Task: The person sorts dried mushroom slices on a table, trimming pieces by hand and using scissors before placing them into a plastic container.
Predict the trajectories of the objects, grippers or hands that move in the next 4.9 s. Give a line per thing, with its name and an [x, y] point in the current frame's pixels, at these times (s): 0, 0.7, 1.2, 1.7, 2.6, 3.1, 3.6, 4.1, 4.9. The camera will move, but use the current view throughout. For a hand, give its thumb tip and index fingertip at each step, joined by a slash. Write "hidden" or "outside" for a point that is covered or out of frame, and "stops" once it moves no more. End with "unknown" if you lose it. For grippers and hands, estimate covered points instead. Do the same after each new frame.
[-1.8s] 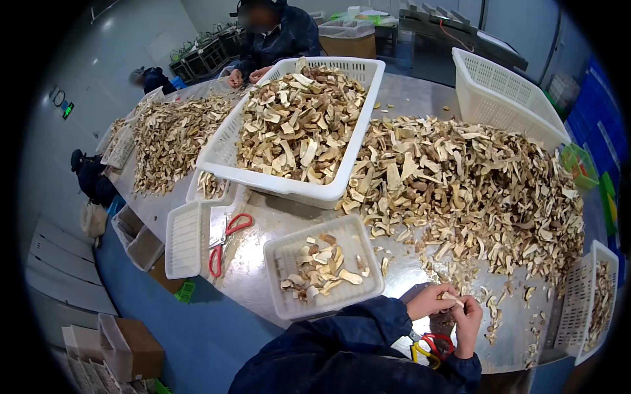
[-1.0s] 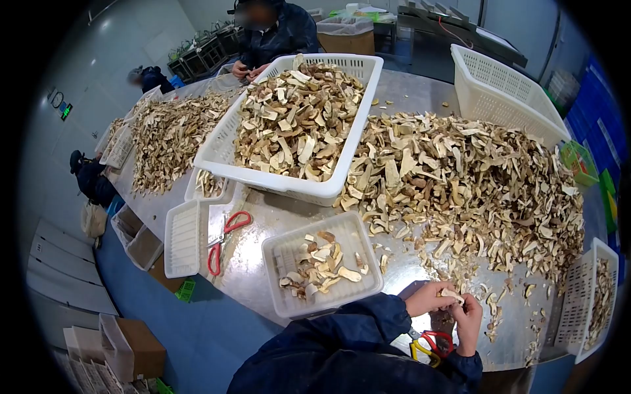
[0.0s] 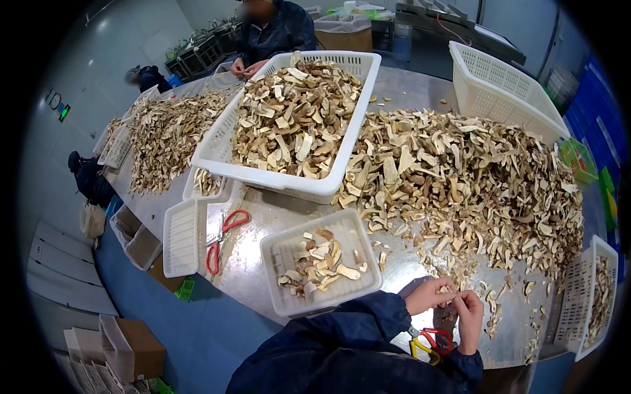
handful of dried mushroom slices: [446, 290] [442, 286] [444, 289] [444, 288] [432, 293] [433, 291] [434, 299] [435, 299] [423, 289]
long curved mushroom slice: hidden hidden hidden hidden hidden [496, 305] [495, 301] [498, 307] [508, 321]
left hand: [453, 296]/[453, 294] [452, 289]/[452, 290] [452, 295]/[453, 293] [452, 295]/[451, 294] [441, 280]/[446, 280] [441, 274]/[446, 277] [444, 286]/[449, 284] [446, 285]/[452, 285] [433, 269]/[441, 266]
right hand: [457, 297]/[455, 301] [462, 297]/[461, 298] [454, 299]/[454, 301] [456, 298]/[455, 303] [498, 307]/[495, 308] [496, 320]/[501, 317] [494, 312]/[500, 309] [497, 314]/[491, 312] [513, 320]/[514, 320]

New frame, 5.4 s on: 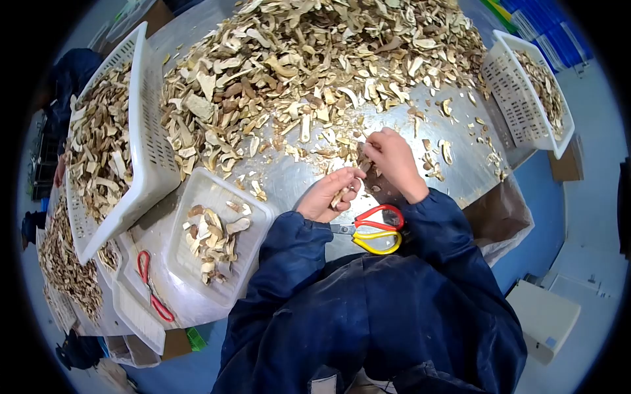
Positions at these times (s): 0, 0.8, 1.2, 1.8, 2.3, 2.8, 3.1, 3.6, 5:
handful of dried mushroom slices: [338, 198] [326, 189] [317, 180] [322, 182] [320, 165] [318, 177] [320, 177] [320, 177] [331, 184]
small mushroom scraps: [345, 158] [380, 146] [478, 173] stops
left hand: [349, 172]/[360, 175] [328, 165]/[335, 168] [311, 158]/[315, 155] [317, 157]/[327, 153] [330, 160]/[329, 154] [312, 158]/[316, 159] [311, 158]/[314, 152] [311, 157]/[317, 142] [330, 160]/[337, 158]
right hand: [366, 148]/[370, 147] [366, 166]/[368, 165] [436, 147]/[439, 146] [344, 137]/[338, 132] [337, 160]/[333, 160] [344, 124]/[347, 115] [371, 129]/[371, 123] [342, 141]/[348, 135] [347, 163]/[341, 164]

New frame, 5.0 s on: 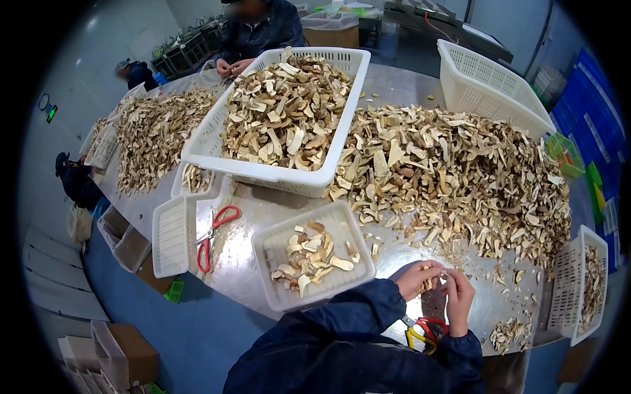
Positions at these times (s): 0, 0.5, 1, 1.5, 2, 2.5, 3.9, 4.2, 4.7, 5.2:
left hand: [438, 269]/[442, 270] [442, 276]/[446, 274] [434, 265]/[436, 263] [426, 256]/[432, 255] [428, 259]/[433, 256] [427, 258]/[433, 257] [429, 263]/[438, 259] stops
right hand: [450, 277]/[446, 275] [448, 281]/[444, 288] [465, 277]/[460, 285] [457, 276]/[458, 272] [477, 273]/[472, 279] [487, 265]/[479, 252] [500, 269]/[498, 265] [476, 264]/[480, 262] [493, 260]/[489, 259] [475, 269]/[475, 271]

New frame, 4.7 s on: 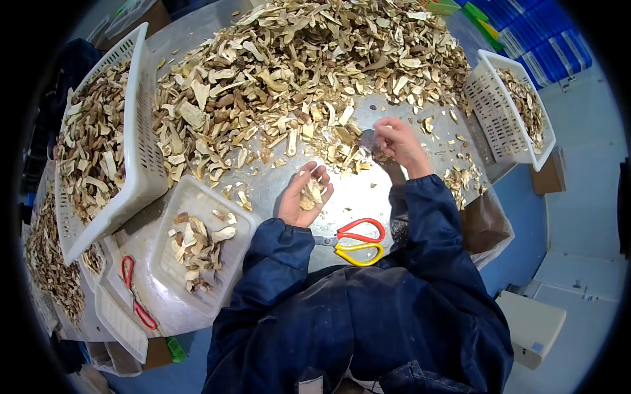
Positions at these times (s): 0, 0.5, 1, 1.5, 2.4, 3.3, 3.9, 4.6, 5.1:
handful of dried mushroom slices: [311, 195] [311, 195] [311, 195] [310, 199] [326, 191] [308, 199] [301, 194] [302, 195] [309, 199]
left hand: [304, 174]/[310, 165] [305, 173]/[310, 164] [304, 173]/[310, 164] [309, 173]/[315, 165] [342, 195]/[340, 192] [302, 172]/[309, 171] [288, 170]/[293, 164] [289, 170]/[293, 161] [305, 172]/[312, 166]
right hand: [380, 126]/[375, 126] [365, 147]/[368, 148] [380, 154]/[381, 157] [347, 162]/[352, 158] [350, 192]/[349, 195] [365, 180]/[366, 172] [344, 165]/[349, 157] [373, 143]/[373, 145] [346, 151]/[342, 158]

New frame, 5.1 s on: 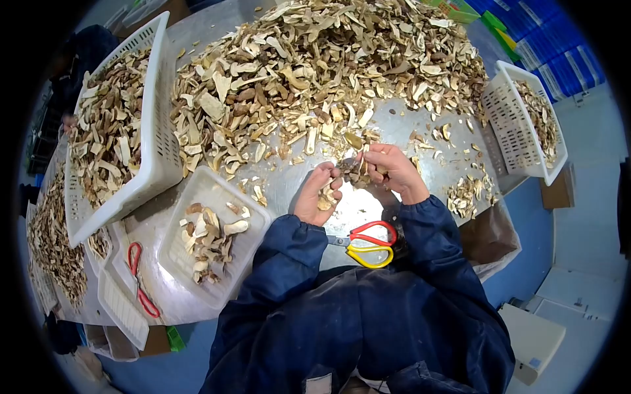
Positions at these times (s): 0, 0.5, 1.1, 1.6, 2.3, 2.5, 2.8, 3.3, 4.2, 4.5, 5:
handful of dried mushroom slices: [325, 198] [327, 201] [324, 198] [323, 196] [323, 196] [323, 197] [258, 246] hidden hidden hidden hidden
brown mushroom slice: [354, 141] [354, 141] [402, 140] hidden hidden hidden hidden hidden hidden hidden hidden
few pale mushroom slices: hidden hidden hidden hidden hidden hidden hidden hidden [322, 138] [322, 172] [327, 174]
left hand: [323, 171]/[330, 165] [333, 173]/[339, 164] [321, 169]/[329, 162] [320, 168]/[328, 162] [320, 168]/[328, 161] [318, 170]/[327, 162] [236, 223]/[248, 211] [196, 234]/[194, 218] [300, 160]/[305, 149] [317, 167]/[320, 162] [330, 175]/[330, 173]
right hand: [366, 153]/[361, 160] [373, 178]/[376, 177] [408, 131]/[401, 128] [365, 138]/[369, 132] [361, 142]/[360, 136] [379, 130]/[373, 129] [265, 156]/[248, 177] [360, 144]/[341, 153] [328, 142]/[333, 143] [328, 167]/[329, 175] [336, 175]/[339, 176]

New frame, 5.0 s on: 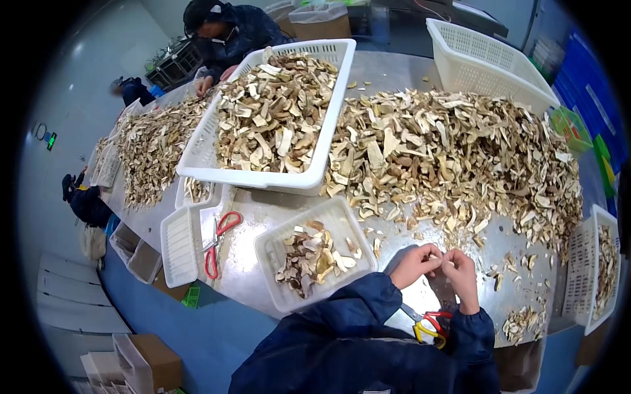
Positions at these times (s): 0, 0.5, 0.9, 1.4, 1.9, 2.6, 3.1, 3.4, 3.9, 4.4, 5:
few pale mushroom slices: [438, 259] [440, 263] [442, 266] [416, 268] [419, 261] [425, 271] [433, 262] [439, 270] [430, 260] [410, 256] [427, 257]
left hand: [440, 261]/[440, 260] [440, 262]/[440, 261] [441, 265]/[442, 265] [427, 244]/[427, 255] [428, 248]/[437, 246] [435, 262]/[446, 257] [434, 256]/[435, 259] [435, 265]/[435, 266] [425, 250]/[432, 254] [411, 236]/[409, 249] [431, 248]/[438, 249]
right hand: [444, 263]/[445, 265] [443, 266]/[444, 267] [446, 270]/[445, 272] [478, 234]/[476, 224] [471, 254]/[466, 238] [479, 248]/[479, 247] [443, 271]/[445, 264] [450, 275]/[444, 277] [442, 262]/[438, 267] [449, 254]/[446, 256] [452, 258]/[453, 245]

